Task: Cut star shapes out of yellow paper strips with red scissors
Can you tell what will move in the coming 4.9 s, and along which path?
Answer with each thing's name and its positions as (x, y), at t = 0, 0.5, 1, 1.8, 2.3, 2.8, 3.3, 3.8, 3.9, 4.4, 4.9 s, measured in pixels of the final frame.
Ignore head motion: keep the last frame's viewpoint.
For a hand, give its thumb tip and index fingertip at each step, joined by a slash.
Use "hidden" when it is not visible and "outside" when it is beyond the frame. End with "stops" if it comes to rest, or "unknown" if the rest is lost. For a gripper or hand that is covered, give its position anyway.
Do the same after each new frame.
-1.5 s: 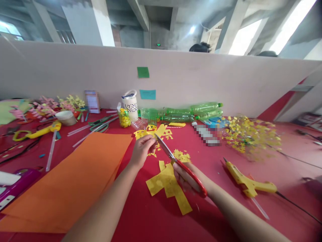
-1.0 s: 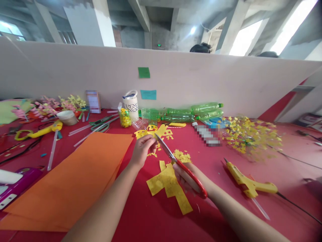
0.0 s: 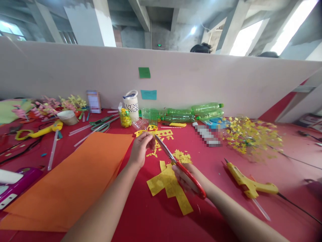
red-handled scissors: (178, 163) (179, 163) (179, 164) (178, 164) (179, 163) (179, 162) (178, 164) (180, 160) (185, 155) (186, 151) (190, 149)
small yellow paper strip: (157, 138) (156, 139) (155, 139) (155, 140) (160, 140) (162, 140) (162, 140) (161, 141) (161, 142) (178, 154) (182, 151)
left hand: (152, 136)/(153, 139) (153, 137)/(152, 142) (153, 137)/(152, 143) (152, 138)/(152, 144) (154, 138)/(154, 146) (155, 138)/(157, 143) (156, 138)/(157, 144) (155, 138)/(156, 143) (156, 139)/(157, 144) (172, 153)/(171, 160) (175, 159)/(172, 162)
right hand: (171, 165)/(182, 179) (173, 167)/(182, 180) (174, 164)/(182, 182) (171, 171)/(184, 180) (172, 170)/(181, 180) (171, 165)/(183, 179) (171, 165)/(182, 181) (173, 161)/(180, 175) (177, 158)/(181, 167) (182, 160)/(185, 162) (185, 156)/(188, 159)

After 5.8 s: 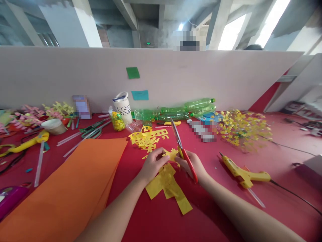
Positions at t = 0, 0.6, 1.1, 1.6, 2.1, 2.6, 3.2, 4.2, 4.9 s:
red-handled scissors: (183, 150) (184, 151) (175, 162) stops
small yellow paper strip: (171, 155) (171, 157) (146, 142) (145, 138) stops
left hand: (170, 155)/(168, 159) (170, 159)/(167, 165) (143, 140)/(143, 143) (146, 141)/(147, 145) (147, 142)/(148, 145) (148, 141)/(149, 143) (148, 141)/(148, 144) stops
right hand: (176, 159)/(181, 163) (175, 160)/(180, 163) (170, 172)/(185, 170) (169, 172)/(184, 173) (169, 169)/(181, 175) stops

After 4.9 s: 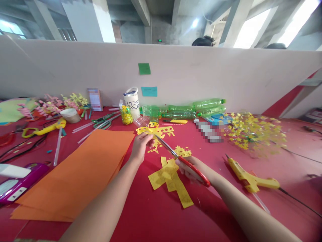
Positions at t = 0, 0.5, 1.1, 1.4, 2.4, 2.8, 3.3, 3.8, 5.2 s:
small yellow paper strip: (151, 134) (156, 135) (157, 136) (157, 136) (158, 131) (153, 131) stops
left hand: (153, 135)/(153, 139) (157, 137)/(156, 140) (158, 139)/(156, 143) (158, 138)/(156, 142) (161, 137)/(163, 143) (156, 133)/(157, 138) (156, 135)/(155, 140) (155, 134)/(156, 140) (154, 135)/(153, 142)
right hand: (175, 164)/(184, 173) (173, 162)/(182, 172) (174, 159)/(182, 174) (174, 158)/(182, 175) (177, 154)/(183, 169) (173, 160)/(183, 172) (173, 162)/(182, 174) (172, 165)/(183, 173) (174, 165)/(185, 175)

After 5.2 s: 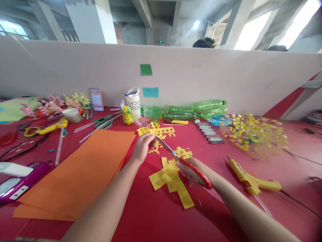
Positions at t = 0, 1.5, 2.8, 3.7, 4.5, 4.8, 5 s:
right hand: (175, 165)/(186, 176) (175, 158)/(182, 175) (173, 160)/(185, 174) (172, 162)/(184, 173) stops

